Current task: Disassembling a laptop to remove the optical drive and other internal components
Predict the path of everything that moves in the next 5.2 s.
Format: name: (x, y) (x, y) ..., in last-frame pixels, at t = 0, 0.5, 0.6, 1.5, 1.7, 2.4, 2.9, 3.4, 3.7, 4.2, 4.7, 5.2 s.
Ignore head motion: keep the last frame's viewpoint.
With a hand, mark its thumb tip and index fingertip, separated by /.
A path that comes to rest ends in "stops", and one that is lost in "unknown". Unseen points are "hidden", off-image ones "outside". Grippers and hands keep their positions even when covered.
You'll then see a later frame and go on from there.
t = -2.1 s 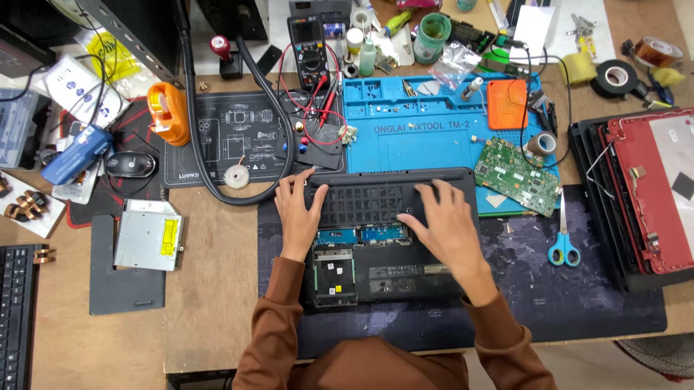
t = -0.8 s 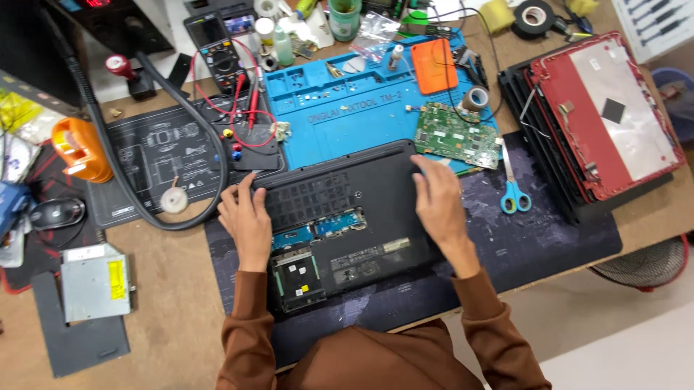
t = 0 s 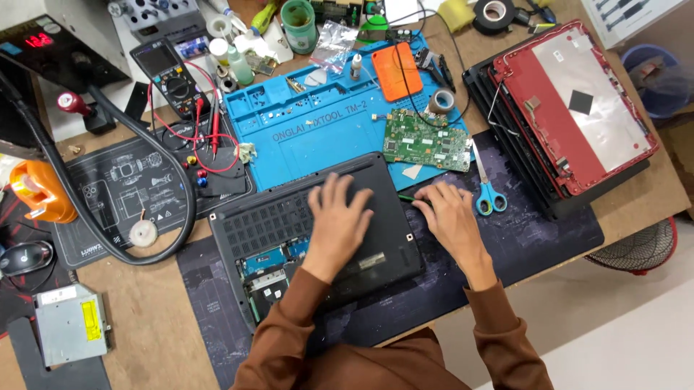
small green screwdriver: (412, 198) (434, 196) (398, 203) (197, 127) (140, 43) hidden hidden hidden hidden hidden hidden hidden
black precision screwdriver with blue cap: hidden hidden hidden hidden hidden hidden hidden (166, 5) outside outside (317, 178) (322, 198)
left hand: (368, 213)/(367, 193) (383, 214)/(386, 186) (374, 206)/(385, 180) (194, 149)/(183, 132) (178, 149)/(166, 130) (184, 153)/(177, 135) (184, 153)/(180, 136) (195, 153)/(195, 140) (195, 152)/(197, 141) (194, 152)/(199, 145) (264, 224)/(273, 215) (279, 238)/(284, 230)
right hand: (414, 205)/(418, 201) (444, 206)/(448, 203) (408, 208)/(409, 204) (192, 110)/(192, 103) (127, 35)/(133, 41) (111, 10)/(115, 8) (130, 27)/outside (167, 12)/outside outside outside (348, 156)/(352, 147) (333, 189)/(368, 163)

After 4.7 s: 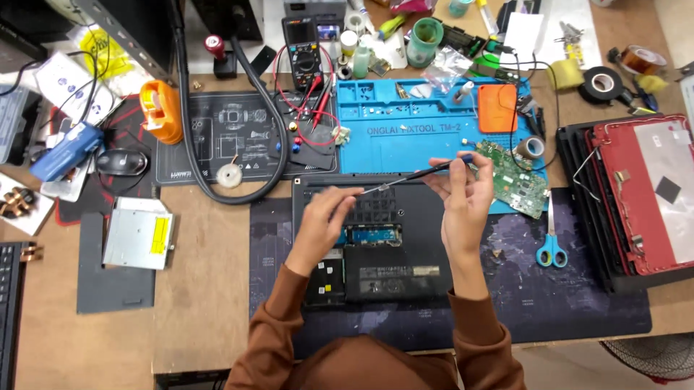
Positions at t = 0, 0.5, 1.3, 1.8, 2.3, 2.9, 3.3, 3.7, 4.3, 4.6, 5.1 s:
black precision screwdriver with blue cap: (421, 173) (421, 193) (422, 209) (419, 205) (430, 197) (437, 152) (442, 145) (438, 143) (426, 117) (436, 120) (377, 156)
left hand: (353, 200)/(363, 194) (359, 216)/(366, 211) (343, 207)/(340, 185) (344, 207)/(341, 185) (344, 208)/(340, 184) (358, 145)/(354, 140) (365, 98)/(364, 96) (366, 100)/(364, 99) (368, 96)/(366, 93) (360, 129)/(357, 126) (306, 171)/(300, 171)
right hand: (461, 163)/(464, 157) (434, 187)/(477, 174) (420, 210)/(432, 201) (414, 203)/(432, 197) (426, 201)/(448, 187) (435, 152)/(446, 145) (447, 146)/(453, 139) (441, 145)/(445, 137) (425, 116)/(430, 105) (449, 119)/(460, 110) (394, 155)/(405, 146)

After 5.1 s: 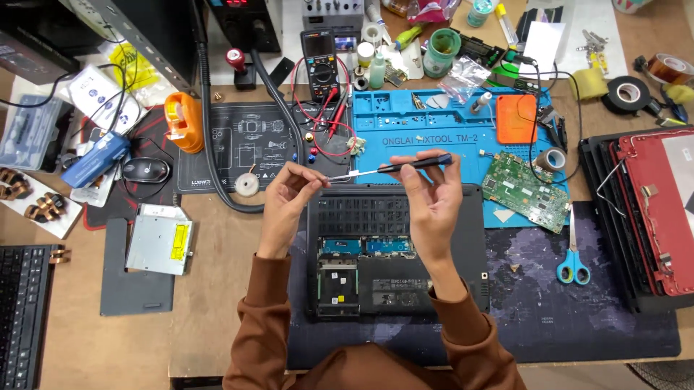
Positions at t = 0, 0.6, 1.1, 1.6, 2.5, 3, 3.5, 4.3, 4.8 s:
black precision screwdriver with blue cap: (393, 168) (366, 173) (305, 177) (307, 175) (302, 175) (302, 172) (293, 165) (300, 174) (300, 171)
left hand: (321, 181)/(316, 181) (314, 201)/(307, 202) (326, 208)/(305, 181) (326, 208)/(311, 187) stops
right hand: (409, 168)/(420, 158) (373, 171)/(384, 155) (310, 182)/(309, 164) (303, 182)/(309, 165) (295, 181)/(303, 172) (299, 174)/(301, 164) (293, 174)/(288, 160) (293, 179)/(299, 167) (299, 175)/(299, 164)

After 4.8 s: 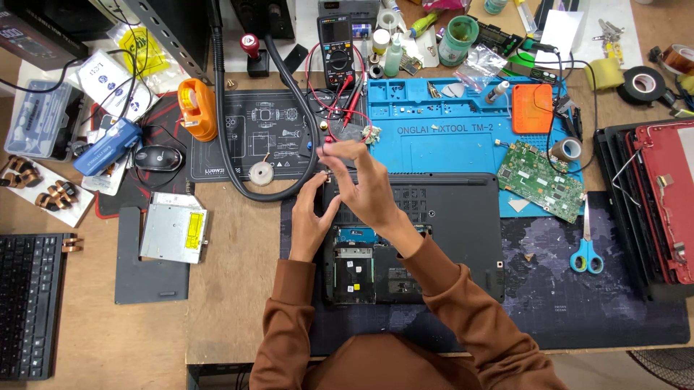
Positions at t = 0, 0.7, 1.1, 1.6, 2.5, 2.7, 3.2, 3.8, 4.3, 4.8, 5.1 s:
black precision screwdriver with blue cap: (323, 158) (320, 159) (327, 162) (316, 154) (314, 153) (316, 160) (316, 155) (461, 138) (470, 131) (472, 129) (484, 139)
left hand: (339, 197)/(326, 177) (339, 197)/(325, 177) (340, 196)/(327, 175) (339, 198)/(326, 178) (337, 198)/(321, 173) (338, 197)/(322, 173) (340, 196)/(326, 174) (384, 156)/(381, 147) (392, 92)/(390, 90) (385, 90)/(385, 92) (409, 106)/(413, 106)
right hand: (321, 162)/(323, 151) (320, 160)/(319, 153) (316, 165)/(331, 158) (315, 157)/(311, 148) (313, 160)/(307, 149) (314, 165)/(315, 157) (318, 167)/(318, 150) (460, 138)/(488, 121) (470, 135)/(490, 118) (468, 133)/(488, 115) (483, 139)/(513, 125)

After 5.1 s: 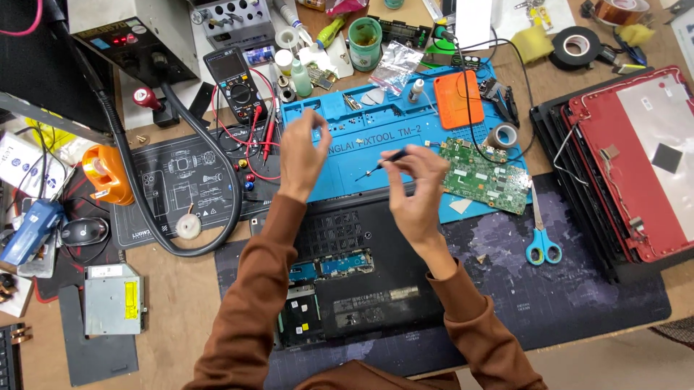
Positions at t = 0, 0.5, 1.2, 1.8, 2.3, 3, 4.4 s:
black precision screwdriver with blue cap: (385, 163) (468, 175) (486, 177) (462, 174) (457, 170) (449, 173) (449, 175)
left hand: (323, 129)/(326, 128) (396, 188)/(402, 177) (431, 201)/(433, 170) (431, 207)/(426, 180) stops
right hand: (386, 161)/(409, 144) (484, 173)/(544, 164) (493, 174)/(538, 159) (460, 176)/(486, 162) (455, 165)/(477, 155) (461, 163)/(475, 152) (463, 161)/(478, 154)

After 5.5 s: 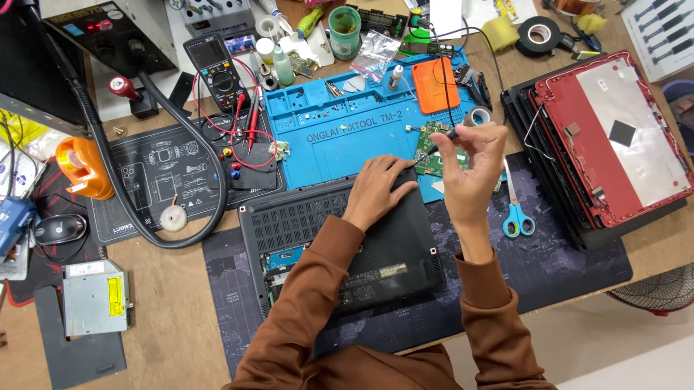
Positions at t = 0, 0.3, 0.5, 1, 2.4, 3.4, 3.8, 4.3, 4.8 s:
right hand: (444, 134)/(463, 128) (437, 137)/(458, 132) (441, 136)/(450, 127) (433, 137)/(453, 132) (441, 139)/(464, 132) (438, 138)/(450, 132) (435, 138)/(455, 128) (434, 133)/(446, 124) (420, 147)/(444, 128)

